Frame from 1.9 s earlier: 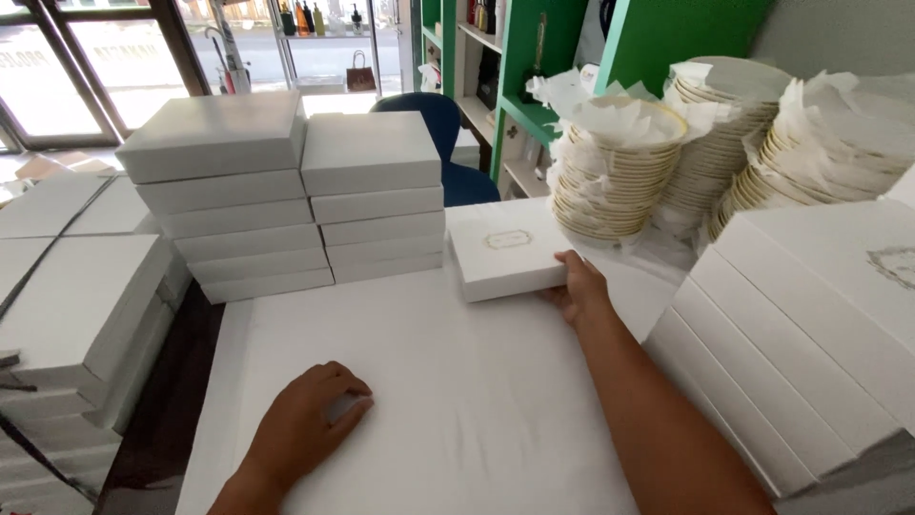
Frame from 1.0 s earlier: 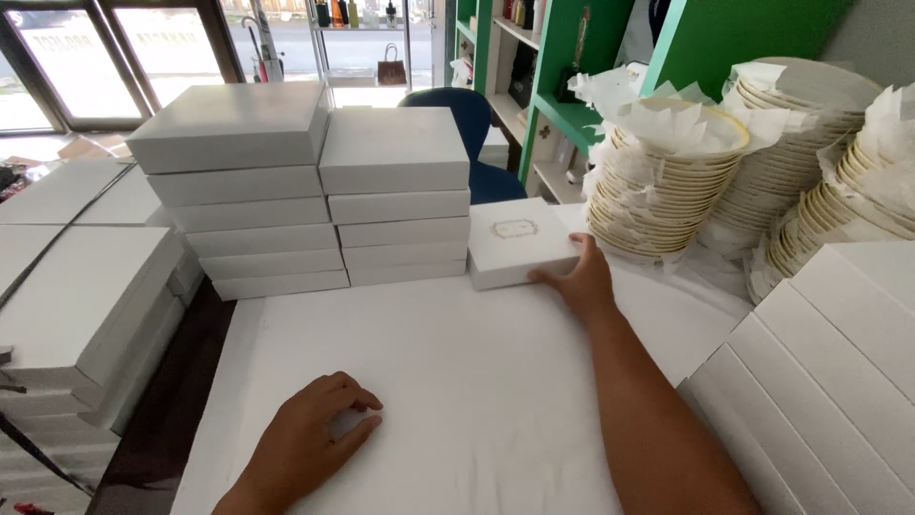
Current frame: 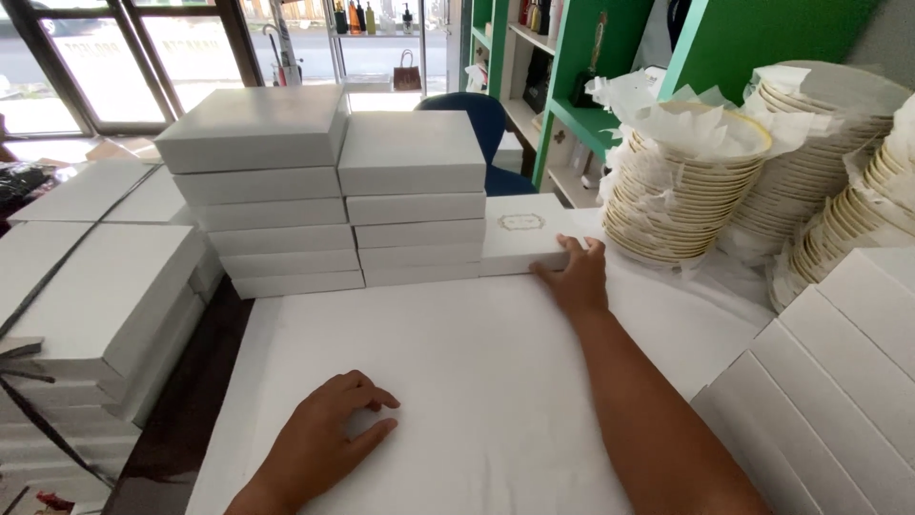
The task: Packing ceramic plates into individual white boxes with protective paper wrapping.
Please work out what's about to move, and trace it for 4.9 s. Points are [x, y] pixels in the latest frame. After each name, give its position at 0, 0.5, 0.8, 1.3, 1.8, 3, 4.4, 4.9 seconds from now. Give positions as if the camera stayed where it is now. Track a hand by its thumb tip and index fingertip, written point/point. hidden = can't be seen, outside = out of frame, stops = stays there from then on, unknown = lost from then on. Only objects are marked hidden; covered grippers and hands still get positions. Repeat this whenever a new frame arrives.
left hand: [388, 423]/[395, 412] [387, 423]/[396, 412] [386, 422]/[396, 411] [388, 422]/[396, 409] [388, 425]/[398, 412] [388, 425]/[398, 409] [342, 420]/[342, 418] outside
right hand: [531, 264]/[561, 239] [508, 283]/[509, 233] [503, 282]/[506, 247] [511, 283]/[505, 246] [563, 256]/[560, 236] [556, 262]/[554, 235] outside unknown

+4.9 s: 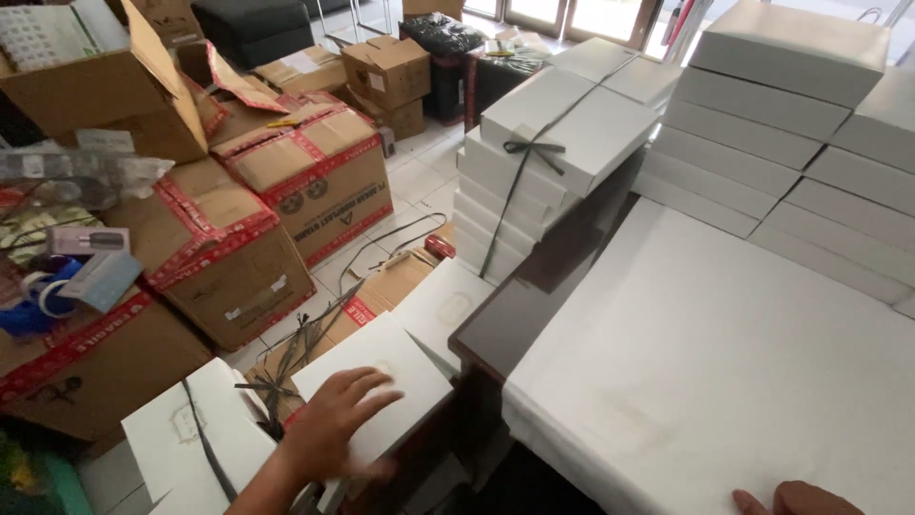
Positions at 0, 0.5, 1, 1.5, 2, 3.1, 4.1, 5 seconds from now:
white box with gold emblem: [377, 386] [346, 363] [670, 331] [861, 371] [883, 351] [860, 309] stops
left hand: [398, 473]/[402, 397] [323, 420]/[305, 374] [516, 397]/[523, 350] [714, 403]/[771, 366] [783, 351]/[789, 328] [742, 331]/[770, 308] [748, 323]/[779, 305] [738, 323]/[765, 302]

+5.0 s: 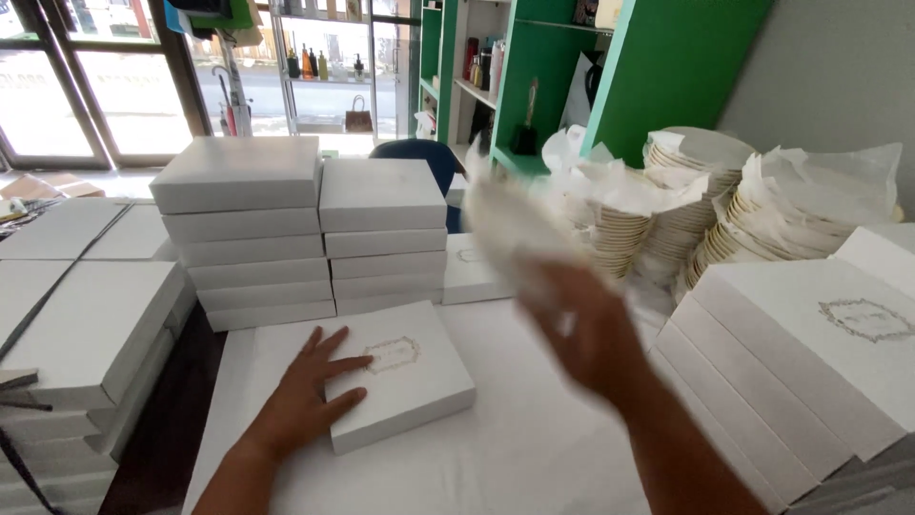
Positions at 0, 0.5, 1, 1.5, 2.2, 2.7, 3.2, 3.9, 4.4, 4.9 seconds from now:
white plate with yellow rim: [526, 240] [466, 500] [464, 503] [468, 503] [506, 474] [538, 346] [540, 355] stops
white plate with yellow rim: [526, 246] [467, 506] hidden hidden [462, 498] stops
white protective paper sheet: hidden hidden hidden hidden [406, 483] [461, 496] [355, 322] [377, 471] [449, 508] [461, 511]
left hand: [361, 393]/[369, 359] [336, 383]/[339, 358] [347, 373]/[334, 382] [412, 449]/[404, 440] [411, 417]/[378, 458] [400, 412]/[407, 421] [305, 345]/[327, 345] [401, 435]/[408, 443] [410, 440]/[395, 458] [415, 431]/[399, 442]
right hand: [526, 304]/[522, 259] outside outside/[506, 512] [492, 443]/[496, 433] [536, 399]/[565, 422] [587, 362]/[592, 352] [592, 370]/[598, 360] outside outside/[575, 509] [560, 502]/[568, 483]

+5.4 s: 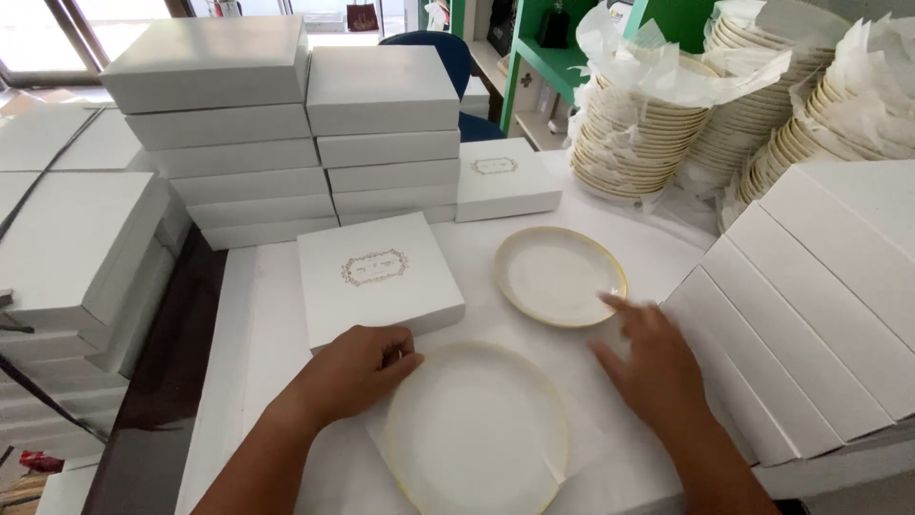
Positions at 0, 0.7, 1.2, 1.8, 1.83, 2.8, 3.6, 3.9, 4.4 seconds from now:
white box with gold emblem: [379, 279] [379, 279] [379, 279] [379, 279] [379, 279] [375, 249] [401, 271] [409, 274] [412, 268]
white plate with yellow rim: [560, 276] [539, 346] [475, 418] [472, 426] [472, 427] [473, 415] stops
white protective paper sheet: [472, 432] [461, 438] [371, 428] hidden hidden hidden hidden hidden hidden
left hand: [413, 357]/[393, 377] [410, 361]/[390, 378] [399, 371]/[387, 390] [411, 383]/[398, 389] [408, 385]/[402, 394] [327, 286]/[313, 253] [406, 320]/[338, 274] [418, 323]/[355, 277] [402, 315]/[358, 263]
right hand: [594, 345]/[599, 296] [594, 435]/[548, 407] [506, 494]/[492, 486] [512, 511]/[481, 493] [513, 513]/[483, 495] [433, 298]/[449, 232] [442, 307]/[438, 271] [435, 320]/[427, 275] [448, 305]/[432, 272]

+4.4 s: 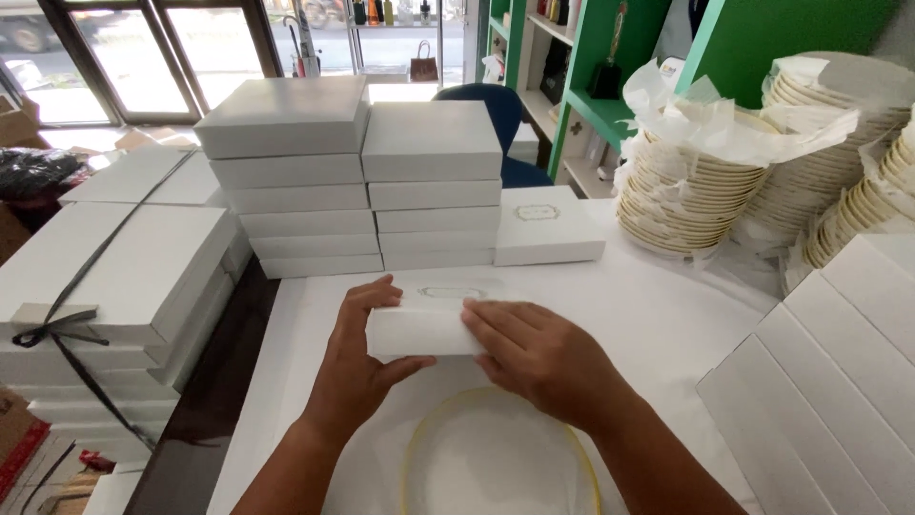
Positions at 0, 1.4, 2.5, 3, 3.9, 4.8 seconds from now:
white box with gold emblem: [443, 315] [440, 324] [442, 311] [458, 312] [461, 308] [465, 329]
white plate with yellow rim: [500, 471] [500, 471] [500, 471] [500, 471] [500, 471] [552, 500]
left hand: [432, 358]/[395, 303] [361, 312]/[367, 353] [387, 345]/[361, 303] [342, 350]/[381, 343] [394, 347]/[410, 315] [409, 389]/[416, 395]
right hand: [478, 352]/[464, 318] [478, 338]/[522, 269] [522, 293]/[514, 298] [543, 286]/[532, 292] outside outside/[634, 507]

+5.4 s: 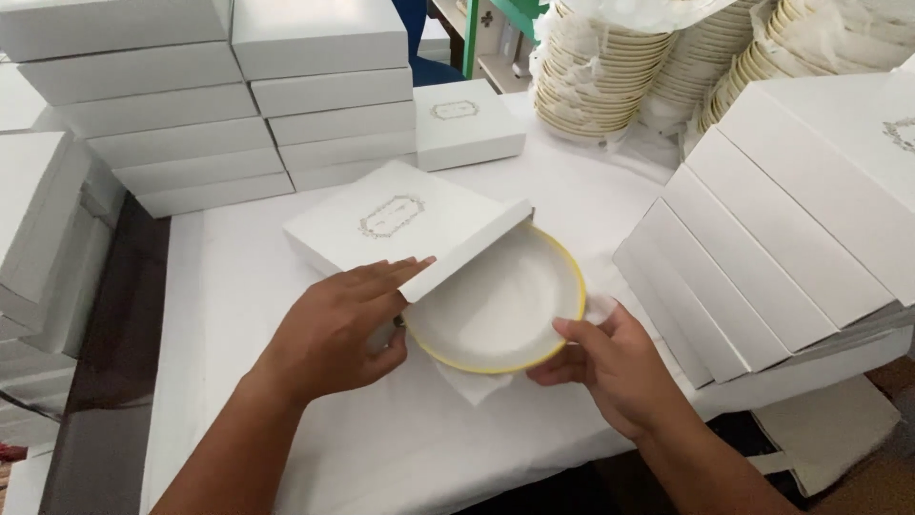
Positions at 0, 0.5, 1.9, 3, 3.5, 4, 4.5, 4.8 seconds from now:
white box with gold emblem: [403, 232] [451, 245] [369, 224] [388, 229] [388, 232] [392, 233] [391, 231] [379, 235]
white plate with yellow rim: [495, 293] [513, 301] [366, 188] [371, 181] hidden hidden hidden hidden
white plate with yellow rim: [495, 300] hidden [378, 205] [390, 212] hidden hidden hidden hidden
white protective paper sheet: [479, 381] hidden [378, 204] [390, 215] hidden hidden hidden hidden
left hand: [397, 323]/[430, 288] [451, 370]/[474, 319] [332, 259]/[287, 217] [343, 255]/[285, 229] [273, 240]/[284, 188] [295, 260]/[295, 224] [321, 258]/[298, 228] [289, 243]/[287, 219]
right hand: [556, 319]/[555, 310] [533, 281]/[527, 274] [571, 161]/[552, 130] [449, 224]/[484, 186] [481, 192]/[489, 169] [507, 194]/[490, 177] [498, 205]/[483, 180] [430, 232]/[445, 187]

